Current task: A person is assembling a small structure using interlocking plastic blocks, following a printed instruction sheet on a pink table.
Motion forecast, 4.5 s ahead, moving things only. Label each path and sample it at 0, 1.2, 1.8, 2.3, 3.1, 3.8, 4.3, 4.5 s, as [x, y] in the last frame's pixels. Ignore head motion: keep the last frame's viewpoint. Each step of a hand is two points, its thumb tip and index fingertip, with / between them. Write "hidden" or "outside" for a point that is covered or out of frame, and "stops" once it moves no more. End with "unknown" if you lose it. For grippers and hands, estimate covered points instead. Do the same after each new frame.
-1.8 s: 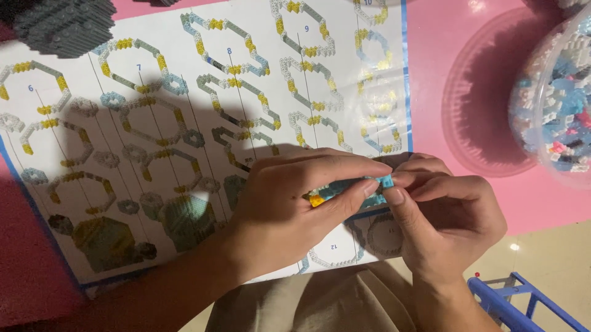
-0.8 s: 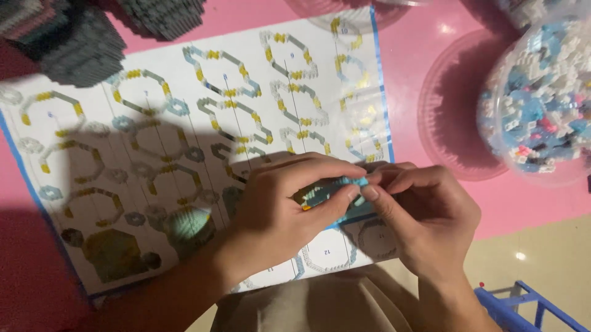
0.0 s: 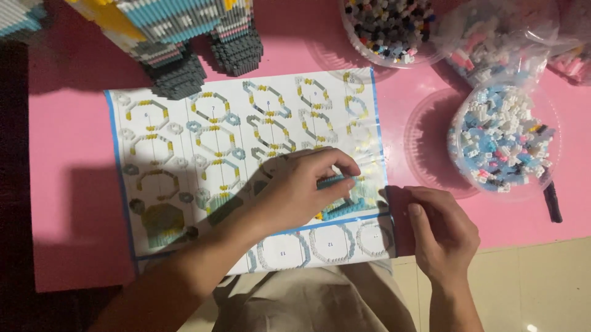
blue and yellow block assembly: [338, 197] [354, 164] [355, 152] [334, 174] [333, 172] [333, 179] stops
left hand: [352, 181]/[357, 178] [361, 150]/[355, 143] [358, 146]/[355, 142] [357, 171]/[353, 174] [354, 168]/[351, 169] [354, 177]/[351, 178] [347, 177]/[355, 174] [353, 174]/[353, 178]
right hand: [416, 203]/[414, 195] [404, 196]/[401, 203] [397, 196]/[397, 208] [450, 153]/[448, 149] outside/[358, 1] outside [394, 181]/[388, 179] [381, 190]/[380, 180]

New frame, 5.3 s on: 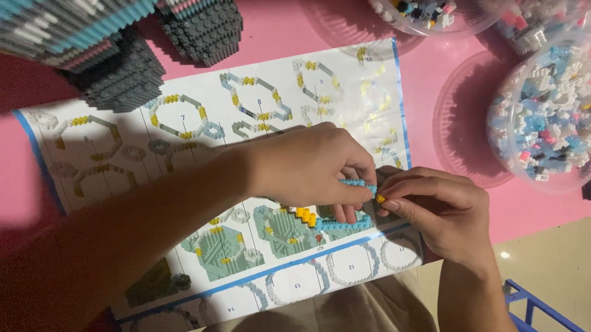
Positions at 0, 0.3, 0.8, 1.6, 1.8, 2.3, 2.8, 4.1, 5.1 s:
blue and yellow block assembly: [344, 206] [343, 206] [342, 205] [342, 206] [343, 205] [344, 205] [343, 206] [349, 193] [351, 195]

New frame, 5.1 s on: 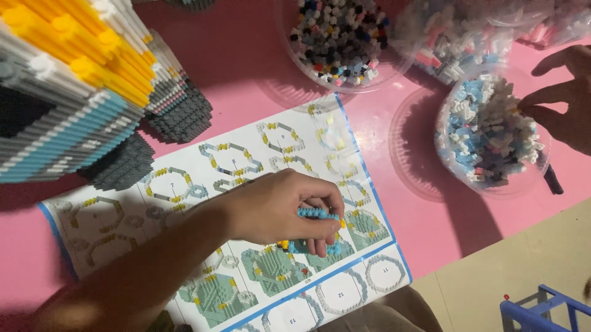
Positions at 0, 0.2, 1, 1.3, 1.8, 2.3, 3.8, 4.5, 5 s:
small yellow block: hidden hidden [503, 184] [371, 234] [361, 225] [361, 217] [350, 222] stops

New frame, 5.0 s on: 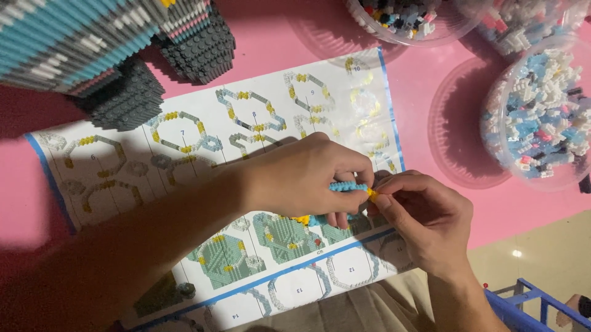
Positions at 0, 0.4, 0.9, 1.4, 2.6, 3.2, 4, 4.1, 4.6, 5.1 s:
small yellow block: [374, 196] [373, 194] [374, 194] [374, 194] [371, 192] [397, 193] [389, 196] [388, 196] [385, 197] [384, 199]
right hand: [379, 199]/[378, 194] [377, 198]/[377, 193] [379, 198]/[381, 192] [376, 198]/[380, 191] [375, 197]/[375, 188] [403, 193]/[400, 186] [395, 197]/[397, 192] [394, 197]/[396, 193] [390, 197]/[394, 193] [389, 199]/[393, 194]

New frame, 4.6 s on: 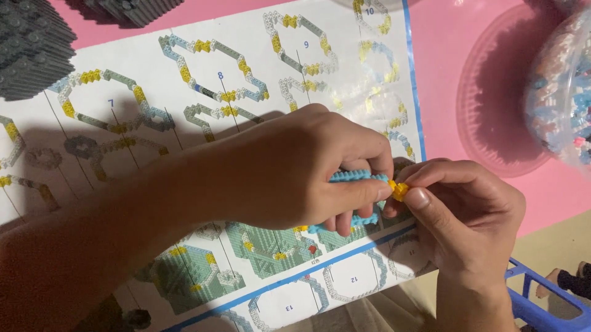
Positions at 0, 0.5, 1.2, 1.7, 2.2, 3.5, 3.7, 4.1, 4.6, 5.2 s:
small yellow block: [400, 192] [398, 193] [394, 195] [393, 191] [393, 189] [443, 188] [441, 187] [440, 190] [450, 192] [449, 204]
left hand: [385, 196]/[375, 204] [384, 196]/[371, 208] [382, 195]/[364, 205] [384, 196]/[366, 213] [384, 195]/[364, 213] [389, 192]/[379, 197] [387, 191]/[379, 196] [387, 192]/[376, 200] [386, 195]/[377, 201] [390, 197]/[382, 200]
right hand: [408, 192]/[412, 186] [404, 194]/[409, 188] [401, 192]/[405, 188] [400, 191]/[403, 186] [399, 190]/[405, 186] [448, 191]/[441, 178] [447, 192]/[447, 181] [440, 203]/[455, 195] [449, 204]/[453, 190] [440, 219]/[453, 195]

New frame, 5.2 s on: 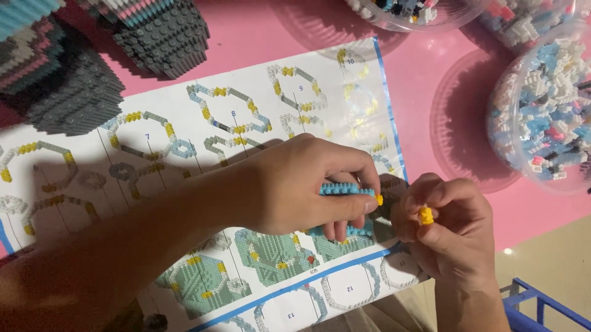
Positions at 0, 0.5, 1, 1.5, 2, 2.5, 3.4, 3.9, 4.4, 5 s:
small yellow block: [426, 216] [406, 216] [403, 206] [389, 212] [390, 210] [386, 206] stops
right hand: [419, 229]/[428, 208] [400, 227]/[409, 208] [404, 217]/[408, 196] [397, 218]/[395, 204] [391, 219]/[400, 204] [388, 215]/[398, 197] [387, 214]/[392, 204] [385, 213]/[390, 207] [386, 214]/[392, 207] [382, 211]/[388, 205]

